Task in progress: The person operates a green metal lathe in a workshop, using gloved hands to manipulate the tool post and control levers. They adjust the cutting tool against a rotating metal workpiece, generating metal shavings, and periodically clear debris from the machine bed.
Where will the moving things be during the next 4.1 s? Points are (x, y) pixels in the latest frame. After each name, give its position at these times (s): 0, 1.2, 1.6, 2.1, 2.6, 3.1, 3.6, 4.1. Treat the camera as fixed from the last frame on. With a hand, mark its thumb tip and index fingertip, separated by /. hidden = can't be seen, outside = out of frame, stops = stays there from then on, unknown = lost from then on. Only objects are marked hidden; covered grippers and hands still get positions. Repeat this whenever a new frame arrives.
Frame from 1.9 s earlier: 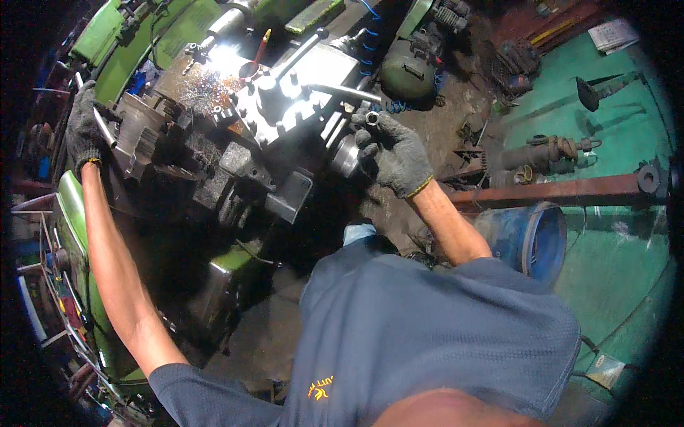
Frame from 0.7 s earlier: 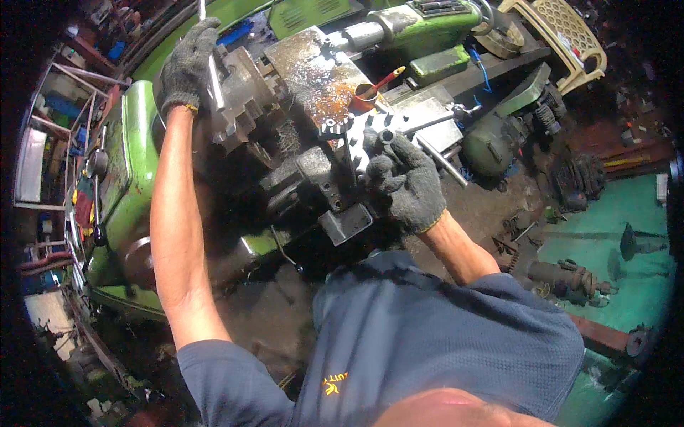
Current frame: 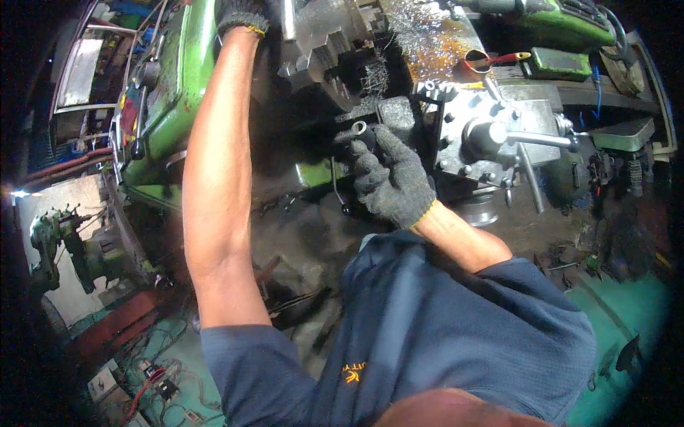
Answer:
steel T-handle chuck key: (287, 15) (279, 7) outside outside outside outside outside outside
short hollow metal workpiece: (361, 131) (365, 139) (363, 134) (402, 34) (382, 7) (387, 7) hidden hidden
right hand: (382, 129)/(359, 131) (362, 145)/(368, 131) (357, 150)/(369, 127) (418, 48)/(419, 27) (391, 5)/outside (394, 8)/(393, 1) (387, 21)/(383, 11) (387, 19)/(379, 9)

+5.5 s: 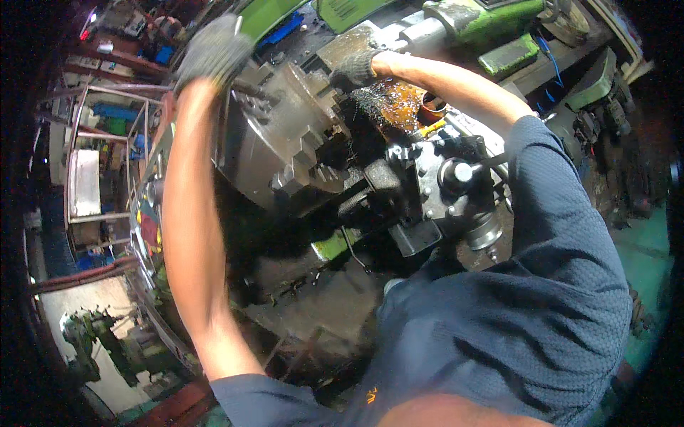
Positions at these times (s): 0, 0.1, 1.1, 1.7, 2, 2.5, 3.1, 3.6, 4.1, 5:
steel T-handle chuck key: (229, 73) (230, 74) (240, 84) (238, 91) (241, 85) (243, 84) (243, 88) (232, 73) (243, 71) (239, 75)
long steel extension pipe: (488, 176) (488, 176) (488, 176) (512, 113) (416, 36) (372, 11) (315, 19) outside (397, 12) (412, 32)
left hand: (236, 39)/(232, 34) (246, 28)/(239, 27) (258, 88)/(240, 95) (268, 73)/(253, 79) (262, 80)/(243, 86) (261, 81)/(238, 94) (253, 91)/(236, 101) (258, 69)/(239, 75) (277, 66)/(264, 59) (269, 60)/(265, 50)
right hand: (345, 88)/(339, 86) (338, 91)/(332, 89) (512, 164)/(517, 159) (537, 123)/(539, 127) (475, 46)/(472, 33) (428, 12)/(431, 5) outside outside (459, 29)/(467, 17) (466, 94)/(484, 85)

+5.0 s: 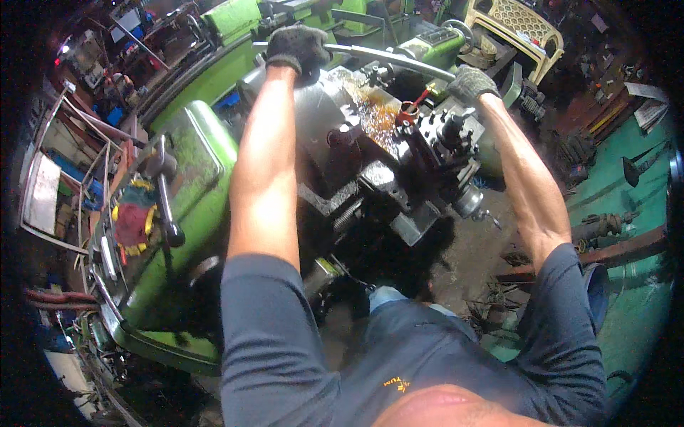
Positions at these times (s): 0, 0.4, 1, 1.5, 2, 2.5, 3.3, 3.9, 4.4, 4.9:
steel T-handle chuck key: (324, 48) (327, 46) (342, 62) (404, 171) (295, 284) (281, 300) stops
long steel extension pipe: (406, 62) (438, 62) (483, 140) (470, 147) (468, 147) hidden hidden (470, 152) stops
thin bent control lever with black knob: (351, 275) (351, 275) (351, 275) (351, 275) (351, 275) (351, 275) (351, 275) (334, 268) (365, 230) hidden
left hand: (324, 57)/(316, 53) (321, 62)/(314, 55) (318, 73)/(307, 71) (380, 181)/(377, 177) (299, 287)/(287, 291) (198, 266)/(193, 259) (375, 239)/(371, 240) (357, 275)/(347, 267) (367, 244)/(362, 243) (461, 141)/(447, 129)
right hand: (449, 90)/(455, 88) (471, 78)/(476, 77) (486, 165)/(491, 172) (480, 168)/(480, 173) (474, 165)/(475, 171) (470, 161)/(474, 170) (491, 163)/(489, 164) (515, 284)/(512, 282) (507, 215)/(510, 219) (477, 92)/(477, 94)

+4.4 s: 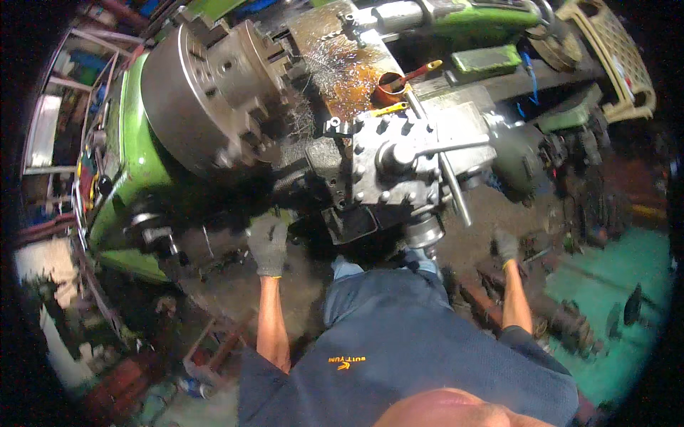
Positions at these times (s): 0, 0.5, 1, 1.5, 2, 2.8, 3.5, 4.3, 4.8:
red-handled oil brush: (416, 73) (416, 73) (416, 73) (404, 70) (405, 73) (371, 34) (376, 37) (406, 67) (406, 67)
left hand: (282, 224)/(278, 220) (413, 163)/(397, 137) (404, 179)/(395, 160) (417, 168)/(394, 142) (429, 154)/(402, 130) (428, 153)/(404, 132) (433, 153)/(409, 131) (309, 224)/(305, 219) (280, 227)/(285, 220)
right hand: (494, 235)/(495, 239) (526, 77)/(527, 80) (472, 64)/(467, 55) (397, 80)/(393, 68) (402, 84)/(396, 73) (376, 29)/(373, 31) (373, 35)/(378, 27) (491, 81)/(494, 73) (538, 108)/(537, 110)

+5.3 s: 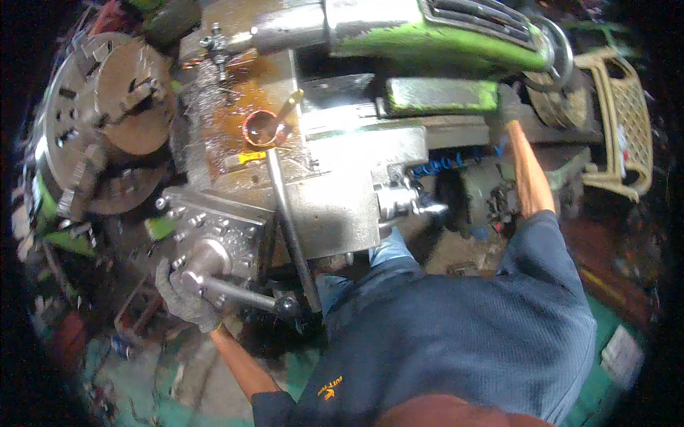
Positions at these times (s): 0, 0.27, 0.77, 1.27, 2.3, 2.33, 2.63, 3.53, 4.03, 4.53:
green lathe tailstock: (433, 37) (433, 28) (439, 31) (427, 30) (409, 20) (427, 26) stops
left hand: (176, 272)/(170, 259) (212, 262)/(206, 248) (245, 267)/(232, 252) (247, 278)/(232, 261) (228, 258)/(217, 239) (226, 257)/(218, 237) (221, 247)/(212, 231) (217, 242)/(213, 221) (218, 250)/(210, 232) (76, 244)/(73, 237)
right hand: (499, 97)/(504, 96) (488, 83)/(493, 84) (497, 90)/(501, 93) (497, 96)/(500, 98) (488, 103)/(488, 100) (490, 117)/(490, 113) (452, 239)/(455, 238) (448, 238)/(449, 227) (331, 193)/(339, 179) (344, 182)/(361, 177)

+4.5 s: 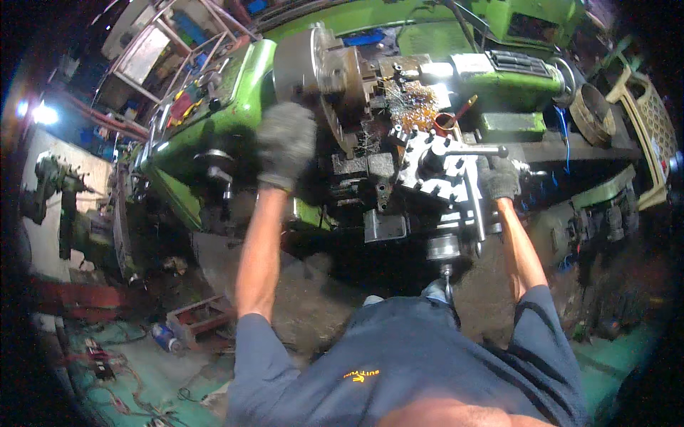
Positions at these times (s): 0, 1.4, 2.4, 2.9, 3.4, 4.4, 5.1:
left hand: (308, 122)/(307, 118) (219, 95)/(219, 95) stops

